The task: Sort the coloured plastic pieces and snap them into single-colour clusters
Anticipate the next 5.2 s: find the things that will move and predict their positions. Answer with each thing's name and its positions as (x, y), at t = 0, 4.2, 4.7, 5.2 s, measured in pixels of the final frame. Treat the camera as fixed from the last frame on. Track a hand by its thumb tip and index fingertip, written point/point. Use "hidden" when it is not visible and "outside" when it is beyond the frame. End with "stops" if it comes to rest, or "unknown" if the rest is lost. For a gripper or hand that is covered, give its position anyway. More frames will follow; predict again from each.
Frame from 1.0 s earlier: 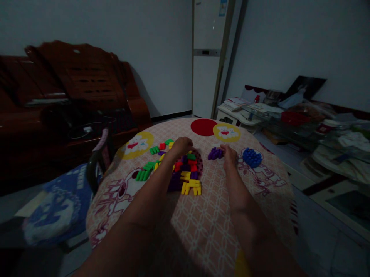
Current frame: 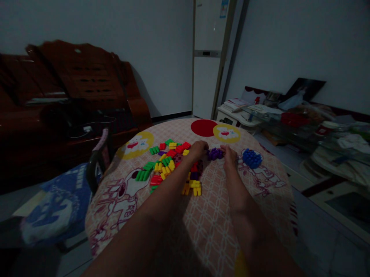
purple plastic piece: hidden (172, 189) (175, 184) (202, 157)
right hand: (227, 145)/(221, 147) (179, 187)/(175, 186) (181, 187)/(180, 182) (205, 157)/(205, 159)

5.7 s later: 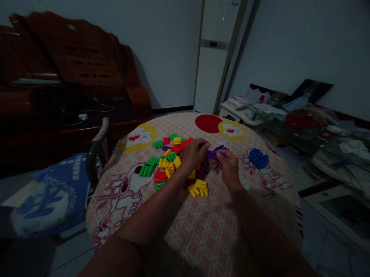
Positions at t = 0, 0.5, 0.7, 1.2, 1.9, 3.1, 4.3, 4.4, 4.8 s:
purple plastic piece: (212, 155) (240, 154) (237, 155) (229, 155) hidden hidden hidden hidden hidden
purple plastic piece: (179, 175) (179, 175) (179, 175) (179, 175) (179, 175) (179, 175) (227, 145) (235, 147) (229, 154)
left hand: (210, 146)/(211, 148) (187, 143)/(187, 144) (185, 143)/(185, 145) (186, 145)/(187, 145) (197, 155)/(197, 154) (184, 163)/(187, 162) (189, 150)/(190, 149) stops
right hand: (217, 153)/(217, 153) (239, 149)/(238, 150) (236, 152)/(235, 152) (233, 147)/(230, 158) (215, 155)/(214, 154) (217, 158)/(217, 158) (227, 151)/(228, 151) (235, 151)/(236, 152) (230, 158)/(234, 160)

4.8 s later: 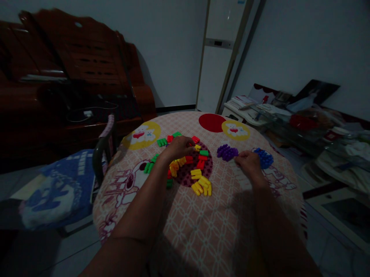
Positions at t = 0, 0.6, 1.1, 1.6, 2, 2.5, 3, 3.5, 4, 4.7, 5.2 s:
purple plastic piece: hidden hidden hidden (212, 152) (223, 156) hidden hidden hidden hidden hidden hidden
purple plastic piece: (170, 145) (170, 145) (170, 145) (170, 145) (170, 145) (170, 145) (168, 146) (221, 154) (228, 155) hidden hidden
left hand: (193, 148)/(194, 148) (177, 139)/(182, 140) (188, 154)/(188, 150) (211, 154)/(212, 149) (223, 160)/(225, 155) (200, 147)/(201, 144) (173, 145)/(169, 144) (217, 154)/(221, 152) (226, 161)/(229, 159) (227, 168)/(225, 169) (198, 145)/(199, 145)
right hand: (234, 157)/(238, 160) (231, 162)/(236, 160) (243, 156)/(241, 155) (239, 157)/(237, 155) stops

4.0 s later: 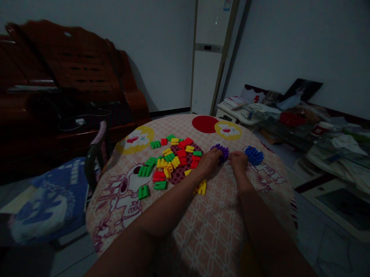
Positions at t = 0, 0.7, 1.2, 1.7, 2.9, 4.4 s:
red plastic piece: (182, 153) (182, 153) (181, 151) (181, 150) (225, 172) (266, 174)
red plastic piece: (182, 145) (182, 145) (182, 145) (182, 145) (182, 145) (225, 160)
left hand: (218, 160)/(222, 158) (220, 167)/(218, 168) (191, 147)/(192, 147) (187, 153)/(186, 140) (219, 162)/(221, 164) (227, 164)/(221, 163)
right hand: (231, 155)/(229, 155) (231, 156)/(229, 155) (231, 155)/(230, 155) (231, 155)/(229, 155) (227, 173)/(224, 169) (222, 168)/(224, 161)

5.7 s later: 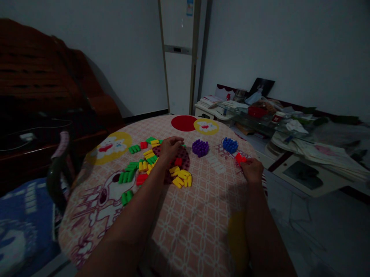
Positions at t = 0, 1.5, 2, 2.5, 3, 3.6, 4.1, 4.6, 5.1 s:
red plastic piece: hidden (209, 160) (208, 165) (216, 158) (244, 153) (241, 158) hidden hidden hidden
red plastic piece: (179, 162) (179, 162) (179, 162) (179, 162) (179, 162) (179, 162) (179, 162) (184, 160) (207, 165)
left hand: (182, 142)/(183, 141) (208, 161)/(211, 158) (207, 164)/(209, 162) (207, 162)/(208, 160) (206, 164)/(207, 162) (205, 163)/(206, 162) (185, 154)/(187, 155) (183, 163)/(185, 160) (206, 166)/(209, 160)
right hand: (241, 162)/(244, 161) (211, 161)/(208, 158) (210, 163)/(211, 164) (221, 158)/(221, 158) (249, 152)/(248, 151) (248, 153)/(245, 152) (224, 158)/(219, 155) (217, 162)/(212, 160) (208, 164)/(206, 163)

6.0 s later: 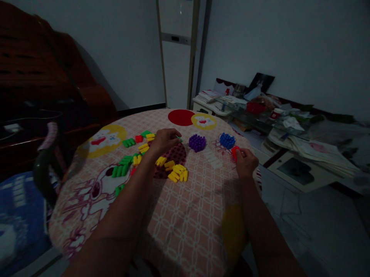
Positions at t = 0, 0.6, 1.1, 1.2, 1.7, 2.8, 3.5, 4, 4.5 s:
red plastic piece: (137, 173) (137, 173) (137, 173) (137, 173) (137, 175) (225, 156) (225, 155) (225, 155) (228, 154)
left hand: (180, 140)/(180, 139) (149, 137)/(149, 136) (136, 158)/(135, 159) (135, 164)/(135, 165) (138, 173)/(136, 173) (224, 160)/(227, 155) (227, 159)/(227, 156) stops
right hand: (238, 150)/(238, 151) (235, 151)/(235, 153) (229, 152)/(229, 155) (229, 152)/(229, 155) (240, 151)/(238, 153) (248, 153)/(244, 154) (231, 149)/(236, 143) (231, 153)/(231, 148) (233, 153)/(232, 149)

